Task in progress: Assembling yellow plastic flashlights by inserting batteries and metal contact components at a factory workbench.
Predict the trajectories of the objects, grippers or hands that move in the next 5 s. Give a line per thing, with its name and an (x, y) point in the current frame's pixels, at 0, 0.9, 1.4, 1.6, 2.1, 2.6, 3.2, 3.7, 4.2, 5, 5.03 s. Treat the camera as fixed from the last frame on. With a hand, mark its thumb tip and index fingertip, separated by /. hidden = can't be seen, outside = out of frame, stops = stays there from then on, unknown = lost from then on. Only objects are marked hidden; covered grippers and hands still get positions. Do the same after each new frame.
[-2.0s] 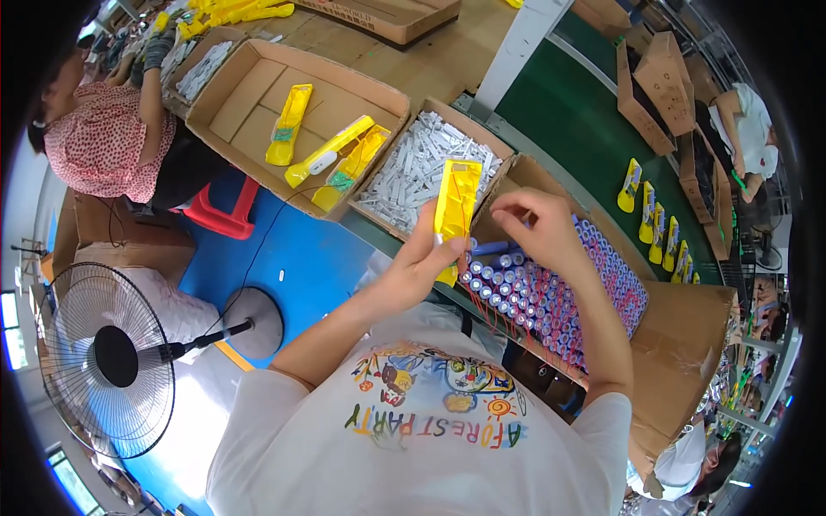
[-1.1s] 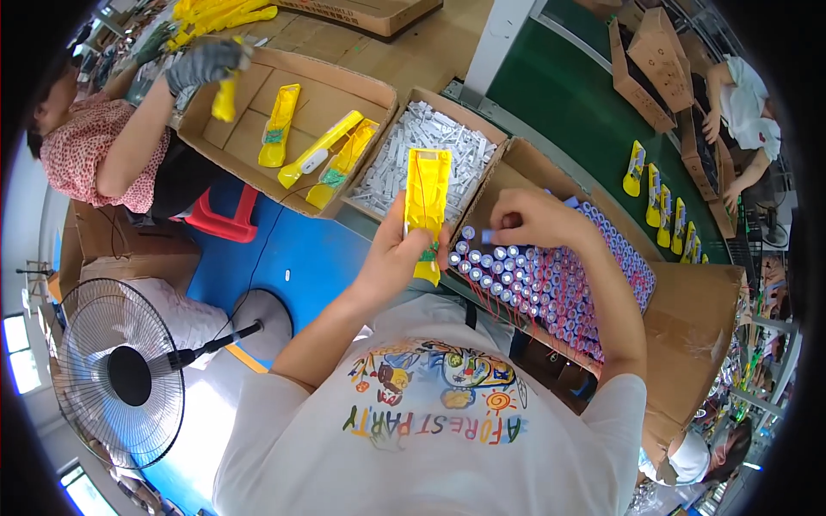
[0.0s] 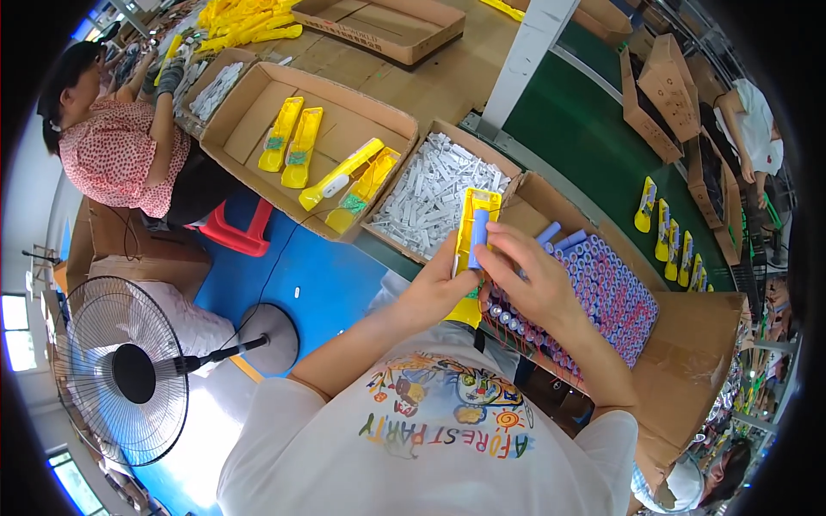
yellow flashlight casing: (474, 252) (381, 248) (421, 257) (429, 256) (432, 257) (451, 244) (604, 176) (645, 209) stops
yellow flashlight casing: (341, 174) (341, 174) (341, 174) (341, 174) (341, 174) (341, 174) (341, 174) (428, 173) (465, 219) (478, 227) (478, 227)
purple cylindrical battery: (479, 239) (376, 226) (423, 242) (430, 241) (435, 247) (453, 231) (613, 167) (630, 185) (646, 202) stops
small white plastic piece: hidden hidden (444, 183) (430, 198) (436, 203) (453, 188) (617, 129) hidden hidden hidden hidden
left hand: (478, 274)/(489, 241) (387, 261)/(395, 234) (425, 278)/(433, 248) (430, 280)/(438, 246) (433, 285)/(442, 249) (454, 269)/(460, 229) (399, 178)/(394, 155) (435, 179)/(447, 169) (467, 226)/(475, 201) (477, 251)/(486, 224) (477, 250)/(486, 225)
right hand: (495, 267)/(479, 250) (421, 209)/(417, 205) (446, 194)/(439, 180) (434, 194)/(435, 183) (444, 200)/(467, 193) (451, 227)/(441, 211) (619, 149)/(605, 141) (556, 178)/(548, 148) (482, 260)/(482, 242) (507, 261)/(509, 258) (521, 249)/(519, 245)

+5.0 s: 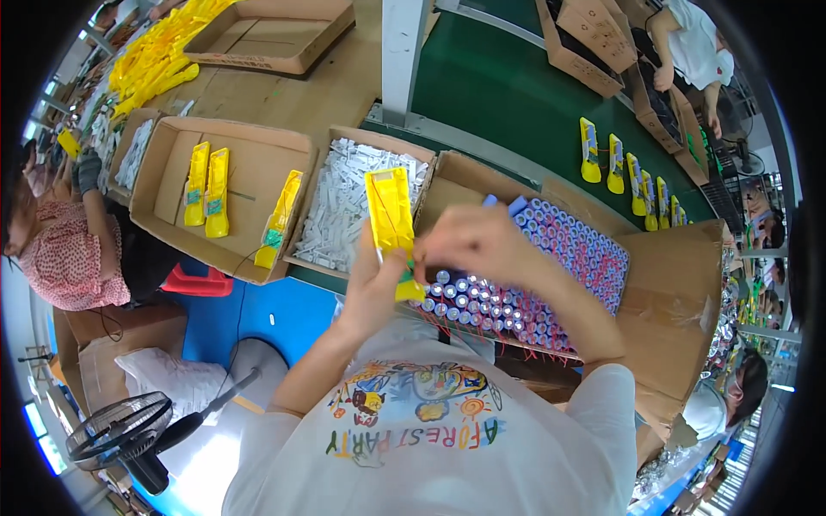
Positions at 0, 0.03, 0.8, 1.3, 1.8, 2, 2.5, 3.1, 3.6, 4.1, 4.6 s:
yellow flashlight casing: (394, 232) (393, 232) (418, 238) (337, 258) (385, 262) (383, 260) (390, 258) (574, 146) (591, 145) stops
yellow flashlight casing: (279, 219) (279, 219) (279, 219) (279, 219) (279, 219) (279, 219) (279, 219) (275, 217) (381, 206) (407, 233) (417, 241)
purple cylindrical battery: hidden hidden (420, 226) (327, 238) (384, 239) (381, 236) (393, 237) (578, 138) (594, 138) stops
small white plastic piece: hidden hidden hidden (371, 195) (374, 173) (386, 190) (384, 200) hidden hidden hidden hidden
left hand: (403, 254)/(407, 223) (402, 254)/(407, 223) (423, 263)/(411, 222) (344, 263)/(339, 238) (387, 260)/(389, 249) (384, 259)/(389, 246) (390, 260)/(393, 239) (261, 243)/(264, 219) (394, 207)/(398, 177) (406, 261)/(403, 208) (411, 260)/(412, 220)
right hand: (438, 256)/(438, 254) (454, 237)/(450, 233) (416, 223)/(427, 226) (373, 203)/(368, 196) (375, 188)/(368, 170) (386, 185)/(389, 175) (391, 195)/(394, 182) (586, 111)/(583, 106) (446, 256)/(432, 253) (422, 237)/(433, 223) (430, 245)/(435, 235)

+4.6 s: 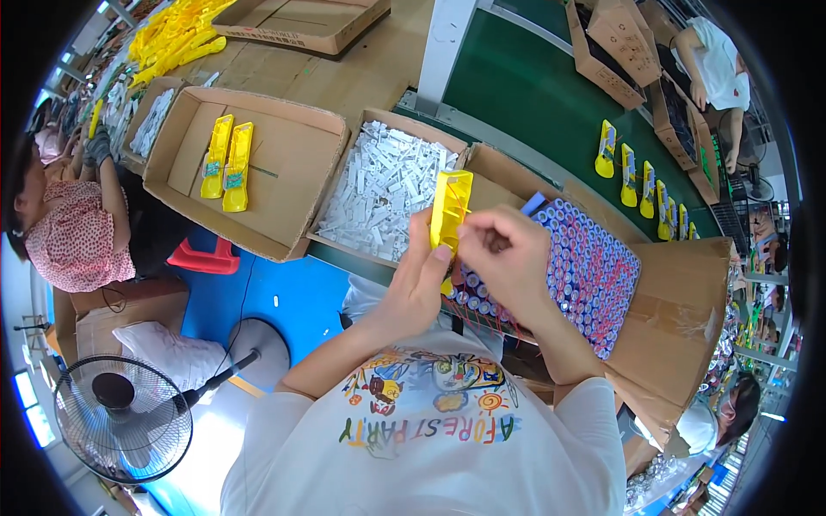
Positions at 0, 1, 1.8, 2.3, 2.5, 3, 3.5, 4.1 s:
yellow flashlight casing: (448, 228) (465, 259) (444, 240) (467, 225) (470, 230) (414, 202) (353, 216) (411, 223)
purple cylindrical battery: hidden hidden (499, 224) (492, 200) (479, 227) (414, 178) (346, 194) (418, 204)
left hand: (442, 247)/(443, 208) (457, 278)/(465, 234) (453, 260)/(448, 219) (480, 246)/(477, 201) (475, 254)/(475, 204) (410, 196)/(420, 175) (346, 225)/(373, 182) (422, 221)/(418, 200)
right hand: (461, 233)/(467, 225) (467, 286)/(467, 270) (514, 199)/(514, 192) (504, 210)/(499, 231) (482, 232)/(489, 255) (441, 231)/(440, 223) (447, 177)/(444, 169) (424, 166)/(416, 157)

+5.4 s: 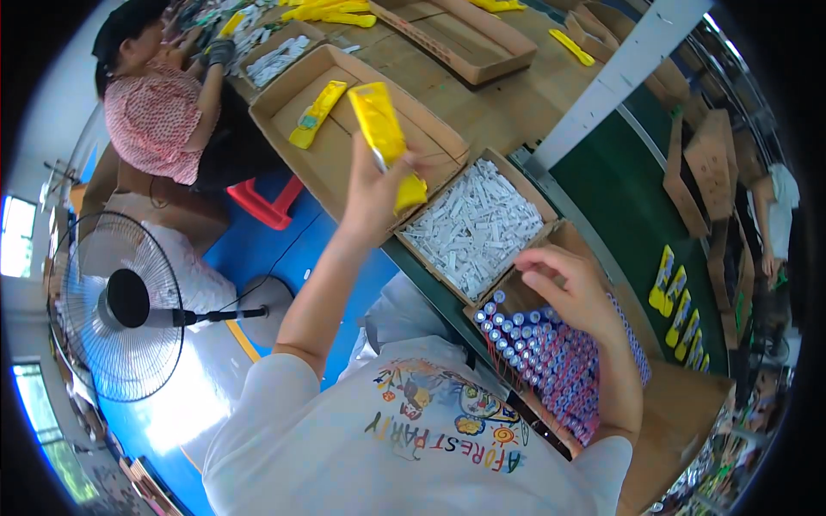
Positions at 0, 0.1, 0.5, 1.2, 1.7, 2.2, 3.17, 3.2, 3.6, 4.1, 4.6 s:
yellow flashlight casing: (379, 132) (461, 210) (497, 256) (499, 262) (506, 278) (477, 272) (479, 304) (470, 299) (427, 253) (442, 249) (471, 239)
purple cylindrical battery: hidden hidden hidden hidden hidden hidden (504, 276) (494, 269) (432, 227) (445, 226) (477, 217)
small white plastic piece: hidden hidden hidden hidden hidden hidden hidden hidden hidden (484, 225) (512, 220)
left hand: (414, 154)/(390, 122) (454, 196)/(475, 189) (482, 240)/(512, 238) (502, 276)/(508, 241) (500, 319)/(524, 268) (487, 300)/(495, 264) (478, 312)/(490, 274) (473, 310)/(486, 272) (415, 264)/(432, 225) (439, 246)/(444, 225) (469, 246)/(467, 214)
right hand: (533, 274)/(526, 258) (516, 278)/(511, 257) (498, 302)/(501, 289) (507, 307)/(508, 298) (542, 296)/(538, 290) (509, 335)/(518, 321) (463, 334)/(458, 283) (457, 331)/(451, 279) (472, 265)/(468, 254) (491, 229)/(487, 219) (522, 226)/(525, 224)

